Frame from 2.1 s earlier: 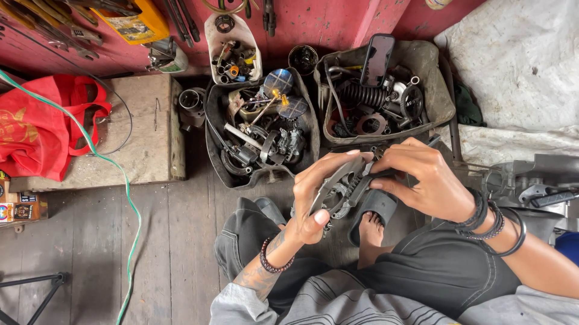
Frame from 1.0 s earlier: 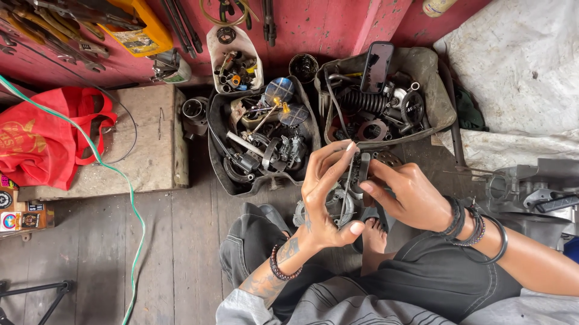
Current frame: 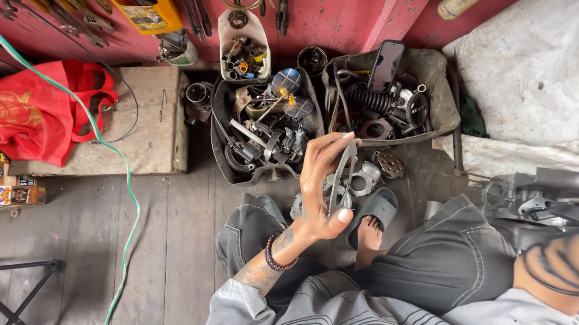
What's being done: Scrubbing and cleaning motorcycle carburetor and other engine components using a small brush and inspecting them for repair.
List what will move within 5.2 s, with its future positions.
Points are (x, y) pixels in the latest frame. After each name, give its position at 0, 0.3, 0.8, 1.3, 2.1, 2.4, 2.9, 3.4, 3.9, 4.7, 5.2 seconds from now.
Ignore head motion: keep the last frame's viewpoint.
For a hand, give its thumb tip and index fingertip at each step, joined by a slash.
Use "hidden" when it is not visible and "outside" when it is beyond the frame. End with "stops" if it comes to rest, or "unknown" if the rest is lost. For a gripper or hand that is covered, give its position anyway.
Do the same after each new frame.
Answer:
steel clutch plate ring: (342, 176) (351, 183) (353, 177) (352, 176) (353, 181) (353, 180) (346, 182) (340, 174) (323, 168) (319, 180) (278, 223)
small black brush: (411, 152) (422, 146) (374, 163) (363, 187) (376, 172) (361, 197) (379, 170) (369, 169) (361, 171) (363, 198) (325, 180)
left hand: (355, 213)/(353, 133) (361, 225)/(364, 135) (367, 218)/(368, 135) (359, 223)/(368, 138) (357, 225)/(373, 139) (350, 223)/(373, 140) (328, 223)/(368, 144) (330, 217)/(358, 139) (303, 188)/(332, 122) (296, 200)/(320, 124) (255, 249)/(264, 171)
right hand: (532, 218)/(539, 222) (423, 159)/(421, 169) (372, 174)/(372, 178) (366, 193)/(370, 190) (372, 184)/(378, 181) (362, 200)/(369, 195) (376, 176)/(382, 176) (370, 173)/(375, 174) (367, 174)/(372, 174) (371, 199)/(373, 190) (334, 193)/(336, 188)

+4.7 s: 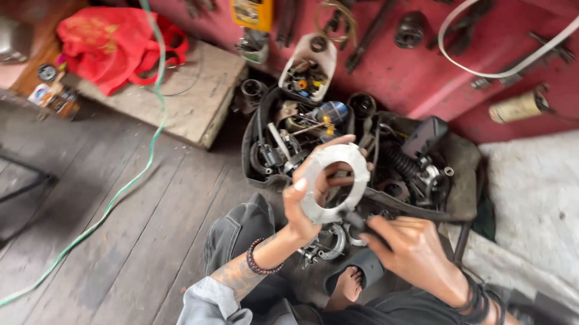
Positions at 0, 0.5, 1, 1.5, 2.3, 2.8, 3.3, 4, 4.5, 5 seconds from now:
steel clutch plate ring: (334, 182) (282, 210) (307, 205) (350, 181) (348, 190) (352, 190) (371, 203) (373, 207) (367, 200) (353, 184)
small black brush: (362, 226) (333, 197) (350, 197) (363, 217) (381, 202) (359, 228) (381, 208) (391, 201) (398, 198) (387, 223)
left hand: (310, 187)/(351, 139) (255, 221)/(286, 163) (285, 210)/(315, 159) (321, 174)/(366, 137) (319, 183)/(365, 150) (326, 187)/(370, 156) (346, 188)/(399, 174) (358, 204)/(404, 184) (345, 188)/(391, 171) (327, 153)/(373, 156)
right hand: (369, 231)/(373, 221) (336, 212)/(341, 207) (357, 205)/(362, 199) (372, 223)/(377, 216) (385, 219)/(385, 209) (370, 235)/(374, 226) (375, 219)/(378, 218) (391, 212)/(398, 215) (401, 204)/(409, 209) (399, 235)/(392, 217)

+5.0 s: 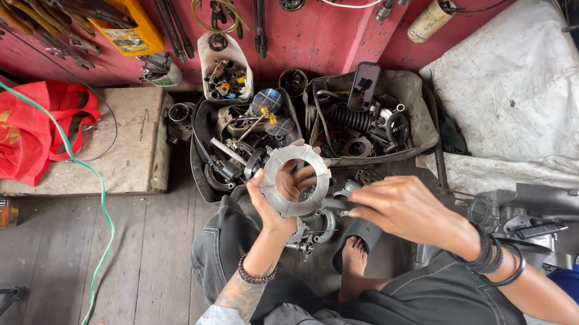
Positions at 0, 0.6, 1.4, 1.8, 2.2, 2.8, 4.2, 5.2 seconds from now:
steel clutch plate ring: (295, 181) (359, 160) (344, 221) (320, 222) (287, 170) (313, 127) (332, 240) (350, 271)
small black brush: (340, 205) (419, 172) (395, 195) (376, 183) (336, 151) (332, 116) (341, 234) (362, 239)
left hand: (256, 162)/(304, 145) (310, 171)/(336, 167) (338, 289)/(349, 161) (325, 271)/(306, 167) (253, 174)/(281, 126) (305, 130)/(317, 101) (345, 275)/(335, 201) (359, 320)/(352, 228)
right hand: (355, 213)/(343, 197) (385, 170)/(396, 177) (394, 218)/(388, 192) (391, 214)/(388, 166) (350, 170)/(339, 137) (339, 132)/(338, 100) (356, 251)/(349, 220) (365, 259)/(362, 236)

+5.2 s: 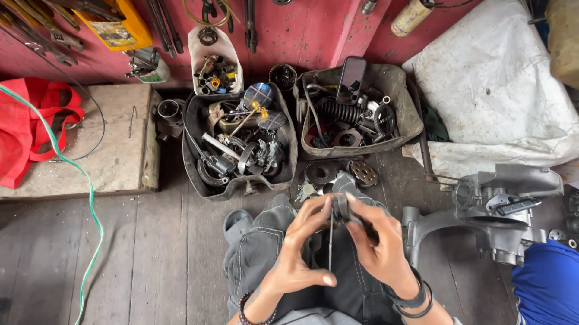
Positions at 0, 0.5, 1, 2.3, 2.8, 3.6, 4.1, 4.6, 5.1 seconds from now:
steel clutch plate ring: (330, 237) (309, 230) (326, 245) (315, 234) (308, 225) (325, 238) (326, 250) (322, 248) (334, 258)
small black brush: (343, 211) (319, 247) (344, 217) (330, 250) (337, 240) (334, 254) (331, 248) (326, 261) (341, 251)
left hand: (337, 280)/(333, 198) (319, 270)/(311, 186) (335, 283)/(328, 208) (329, 281)/(320, 197) (311, 244)/(314, 183) (333, 268)/(335, 203) (329, 277)/(334, 210) (332, 282)/(334, 213) (335, 290)/(340, 221)
right hand: (346, 231)/(343, 207) (330, 255)/(323, 234) (345, 236)/(344, 213) (337, 260)/(331, 240) (342, 254)/(341, 224) (339, 267)/(345, 242) (335, 272)/(337, 250) (337, 275)/(337, 257) (342, 275)/(344, 256)

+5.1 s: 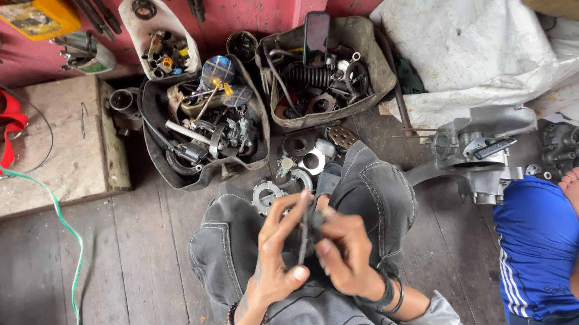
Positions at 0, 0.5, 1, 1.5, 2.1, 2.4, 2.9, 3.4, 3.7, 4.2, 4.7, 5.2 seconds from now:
steel clutch plate ring: (304, 235) (287, 248) (302, 245) (300, 250) (309, 257) (305, 250) (335, 293) (299, 216) (307, 198) (329, 188) (291, 175) (283, 176)
small black brush: (318, 224) (309, 244) (339, 246) (357, 239) (341, 264) (331, 283) (349, 237) (331, 231) (335, 205) (347, 186) (320, 187) (313, 193)
left hand: (306, 267)/(307, 194) (275, 274)/(281, 191) (269, 258)/(301, 190) (269, 276)/(295, 180) (295, 299)/(305, 184) (301, 285)/(290, 202) outside/(327, 231) (284, 247)/(299, 167) (293, 222)/(303, 154) (324, 209)/(333, 148) (281, 188)/(297, 136) (276, 190)/(286, 139)
right hand: (322, 247)/(321, 228) (317, 259)/(315, 240) (342, 268)/(349, 238) (357, 261)/(366, 228) (347, 270)/(346, 250) (346, 283)/(334, 263) (356, 253)/(349, 236) (336, 228)/(323, 215) (343, 209)/(335, 190) (350, 200)/(345, 184) (323, 195)/(317, 178) (318, 201)/(311, 186)

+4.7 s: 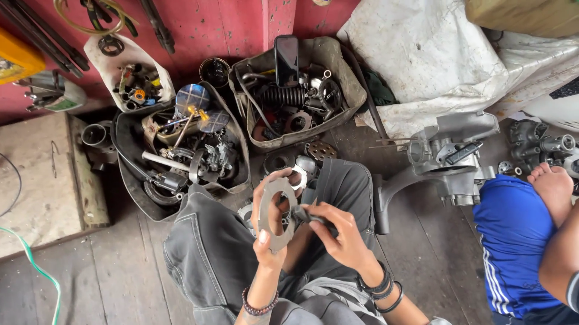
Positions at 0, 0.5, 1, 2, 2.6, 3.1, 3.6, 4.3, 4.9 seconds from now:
steel clutch plate ring: (278, 214) (270, 216) (273, 220) (250, 168) (235, 161) (231, 149) (247, 140) (245, 131) (249, 104)
small black brush: (308, 217) (303, 224) (310, 219) (283, 202) (265, 162) (259, 171) (271, 156) (265, 152) (263, 152)
left hand: (269, 230)/(280, 174) (264, 232)/(270, 177) (266, 234)/(271, 179) (247, 176)/(260, 131) (229, 167)/(243, 124) (231, 161)/(242, 117) (245, 159)/(261, 116) (237, 147)/(259, 110) (238, 115)/(264, 78)
right hand: (313, 224)/(305, 209) (309, 231)/(300, 218) (311, 226)/(302, 211) (282, 209)/(273, 192) (269, 175)/(262, 159) (265, 182)/(260, 163) (270, 172)/(268, 159) (269, 168)/(271, 151) (269, 159)/(267, 143)

